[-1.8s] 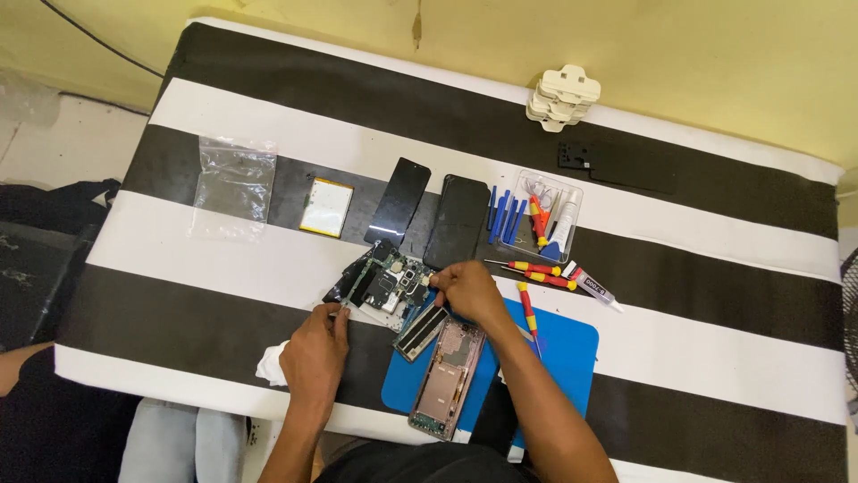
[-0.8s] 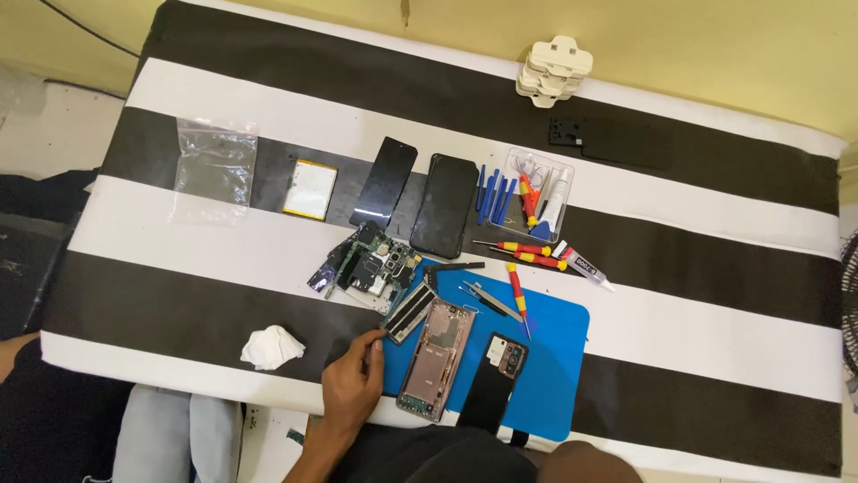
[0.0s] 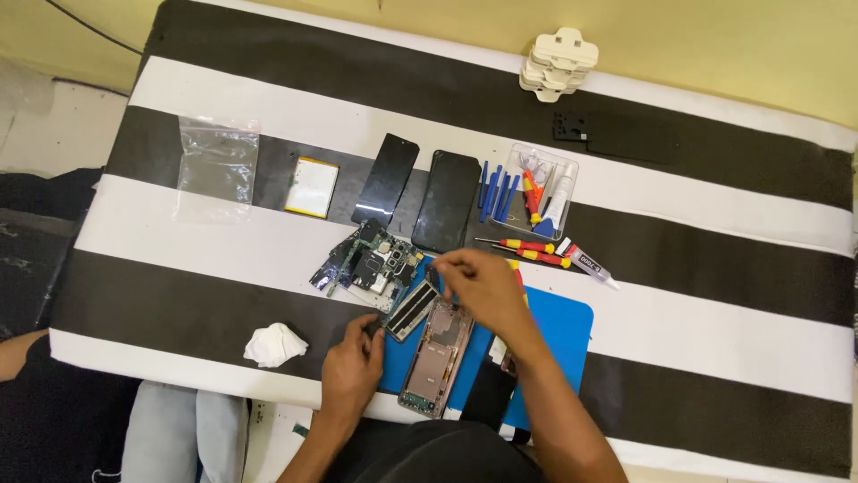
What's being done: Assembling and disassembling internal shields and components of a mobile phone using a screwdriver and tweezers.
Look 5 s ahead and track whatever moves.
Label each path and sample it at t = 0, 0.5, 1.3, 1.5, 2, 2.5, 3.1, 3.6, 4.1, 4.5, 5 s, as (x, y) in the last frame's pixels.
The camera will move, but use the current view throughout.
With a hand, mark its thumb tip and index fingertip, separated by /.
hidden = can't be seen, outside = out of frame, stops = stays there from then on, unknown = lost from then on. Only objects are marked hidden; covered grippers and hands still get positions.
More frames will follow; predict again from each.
rose-gold phone frame: (436, 358) (436, 358) (436, 358) (436, 358) (436, 358) (441, 357) (444, 359) (479, 352) (483, 367) (486, 356) (439, 337)
left hand: (381, 334)/(374, 317) (382, 332)/(380, 320) (379, 331)/(383, 317) (379, 330)/(383, 317) (385, 353)/(387, 336) (418, 373)/(416, 364) (433, 386)/(431, 358) (460, 404)/(473, 380) (422, 353)/(433, 333) (427, 350)/(438, 332) (412, 316)/(444, 315)
right hand: (439, 265)/(431, 266) (422, 273)/(415, 273) (409, 270)/(411, 278) (411, 268)/(414, 278) (476, 301)/(471, 306) (450, 369)/(457, 374) (439, 377)/(446, 370) (471, 391)/(461, 334) (509, 391)/(455, 342) (515, 377)/(459, 338) (459, 362)/(456, 340)

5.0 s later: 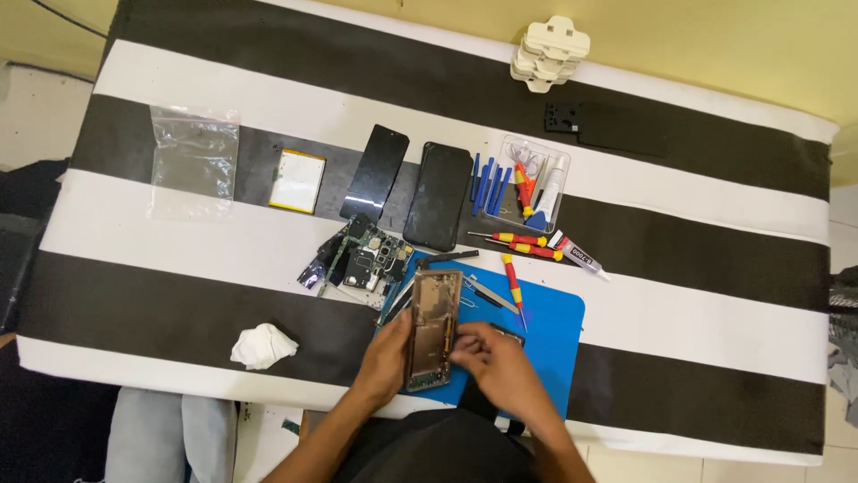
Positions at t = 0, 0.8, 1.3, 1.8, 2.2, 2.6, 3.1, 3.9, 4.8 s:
rose-gold phone frame: (433, 331) (429, 316) (425, 315) (429, 316) (429, 314) (429, 316) (430, 316) (428, 316) (435, 324)
left hand: (405, 311)/(437, 310) (403, 296)/(433, 277) (438, 327)/(431, 285) (430, 330)/(429, 283) (427, 328)/(426, 281) (427, 328)/(429, 288) (428, 329)/(426, 281) (428, 330)/(430, 286) (447, 333)/(444, 283)
right hand: (453, 356)/(450, 334) (508, 323)/(506, 324) (459, 329)/(466, 312) (455, 317)/(464, 341) (457, 323)/(460, 330) (450, 340)/(453, 349) (456, 303)/(457, 311) (537, 295)/(532, 313) (492, 309)/(492, 301)

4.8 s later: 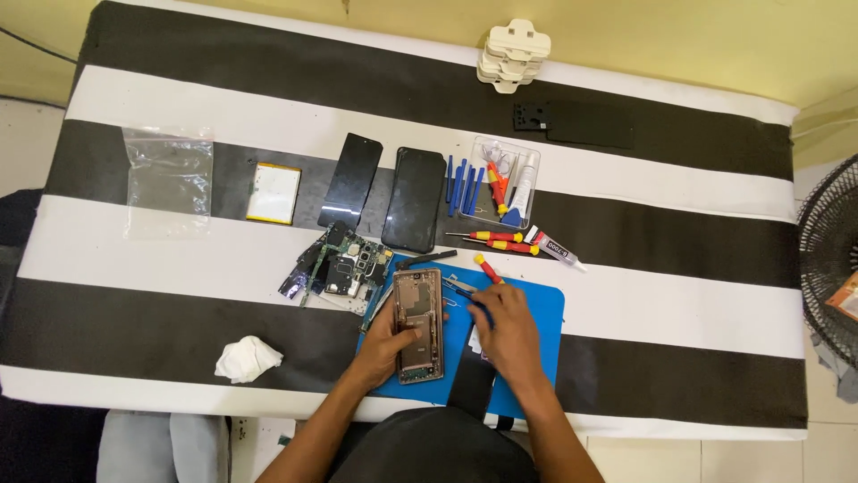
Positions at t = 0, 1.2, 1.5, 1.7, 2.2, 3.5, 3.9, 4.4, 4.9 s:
dark-handled tweezers: (469, 297) (447, 343) (447, 341) (446, 341) (441, 330) (453, 311) (446, 316) (456, 327) (449, 349)
left hand: (429, 334)/(424, 285) (424, 318)/(420, 286) (424, 318)/(420, 287) (424, 320)/(419, 286) (425, 320)/(417, 286) (426, 320)/(415, 283) (426, 322)/(418, 288) (427, 318)/(420, 289) (421, 326)/(402, 287)
right hand: (472, 308)/(472, 300) (448, 356)/(450, 334) (448, 355)/(451, 336) (446, 350)/(448, 335) (442, 346)/(444, 332) (461, 316)/(452, 307) (451, 310)/(442, 308) (461, 333)/(457, 329) (436, 350)/(440, 338)

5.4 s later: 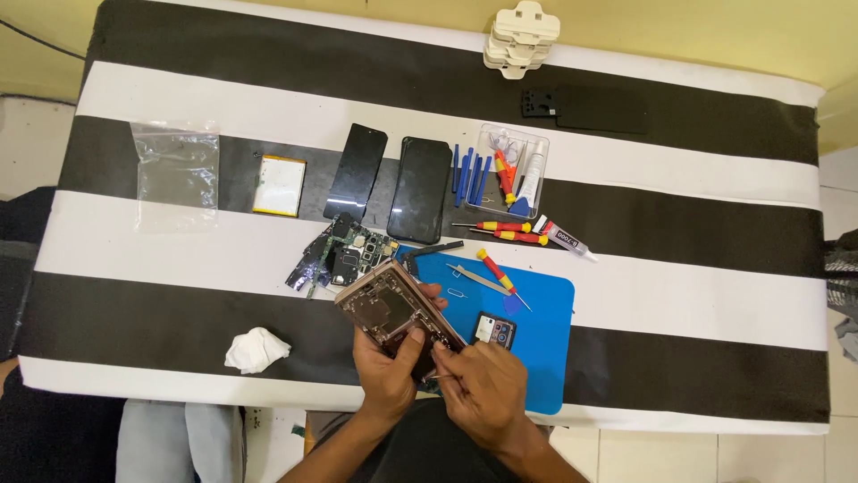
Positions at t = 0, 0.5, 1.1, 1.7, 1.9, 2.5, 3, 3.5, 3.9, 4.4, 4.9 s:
rose-gold phone frame: (399, 323) (400, 325) (418, 328) (399, 311) (395, 306) (379, 306) (382, 301) (425, 295) (424, 299) (427, 300) (393, 307)
dark-handled tweezers: (437, 372) (470, 366) (496, 343) (490, 356) (484, 363) hidden hidden hidden hidden hidden (479, 385)
left hand: (420, 329)/(403, 285) (418, 325)/(399, 283) (431, 323)/(417, 284) (412, 303)/(388, 262) (407, 297)/(378, 258) (383, 302)/(340, 260) (392, 301)/(343, 257) (416, 335)/(391, 262) (409, 322)/(385, 260) (419, 322)/(389, 260) (391, 316)/(407, 244)
right hand: (434, 354)/(441, 354) (460, 353)/(456, 340) (470, 338)/(462, 330) (463, 353)/(454, 330) (454, 361)/(453, 320) (451, 351)/(438, 320) (458, 354)/(442, 328) (499, 340)/(488, 310) (494, 347)/(488, 311) (476, 369)/(485, 348) (457, 379)/(461, 370)

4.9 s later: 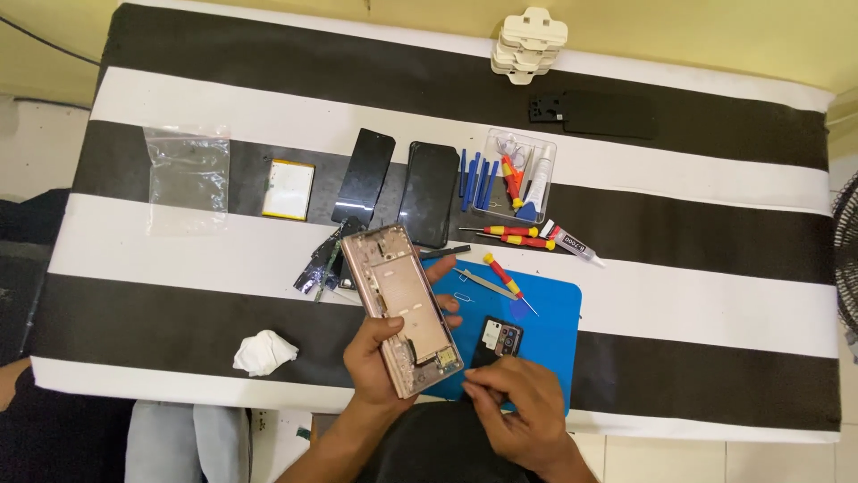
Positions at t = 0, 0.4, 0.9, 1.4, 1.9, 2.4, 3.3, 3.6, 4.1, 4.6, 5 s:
rose-gold phone frame: (402, 311) (408, 310) (401, 310) (389, 319) (380, 306) (384, 293) (391, 301) (391, 302) (394, 305) stops
dark-handled tweezers: (488, 390) (469, 381) (470, 388) (452, 394) (443, 386) (432, 355) (432, 360) (430, 361) (427, 370) (427, 373) (454, 376)
left hand: (400, 321)/(416, 249) (407, 313)/(444, 260) (391, 299)/(422, 247) (375, 308)/(408, 253) (374, 306)/(398, 251) (387, 293)/(388, 256) (390, 299)/(402, 264) (391, 300)/(403, 262) (389, 307)/(408, 260) (385, 308)/(407, 252) (360, 300)/(414, 253)
right hand: (465, 384)/(469, 375) (449, 382)/(454, 368) (479, 392)/(457, 370) (478, 411)/(465, 385) (456, 400)/(452, 387) (432, 363)/(431, 350) (435, 366)/(435, 356) (433, 372)/(433, 360) (434, 382)/(432, 371) (436, 385)/(433, 373) (452, 378)/(445, 367)

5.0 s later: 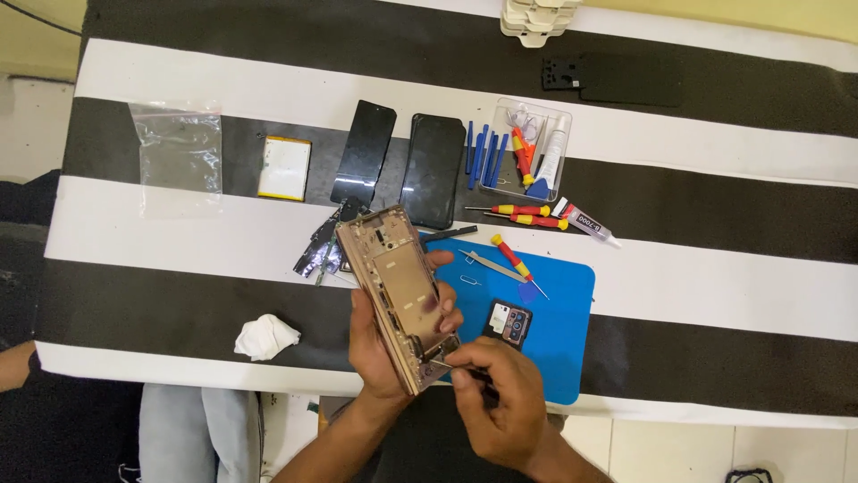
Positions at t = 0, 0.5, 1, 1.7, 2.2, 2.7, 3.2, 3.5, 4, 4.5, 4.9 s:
rose-gold phone frame: (399, 298) (397, 299) (388, 300) (388, 301) (398, 311) (432, 327) (435, 340) (435, 343) (423, 321) (425, 312) (427, 309)
dark-handled tweezers: (459, 370) (451, 367) (446, 368) (449, 373) (462, 380) (501, 326) (488, 319) (483, 317) (489, 361) (499, 352) (494, 341)
left hand: (357, 291)/(416, 238) (361, 293)/(422, 249) (355, 298)/(405, 243) (349, 291)/(417, 253) (354, 299)/(426, 238) (420, 321)/(469, 279) (432, 351)/(451, 315) (424, 350)/(459, 323) (376, 303)/(451, 274) (386, 306)/(448, 278) (394, 304)/(453, 277)
right hand: (456, 372)/(449, 361) (428, 363)/(427, 357) (424, 366)/(426, 356) (441, 373)/(429, 361) (449, 383)/(441, 368) (509, 334)/(497, 313) (495, 325)/(486, 312) (492, 322)/(484, 303) (457, 358)/(461, 352) (455, 352)/(461, 328) (449, 349)/(461, 318)

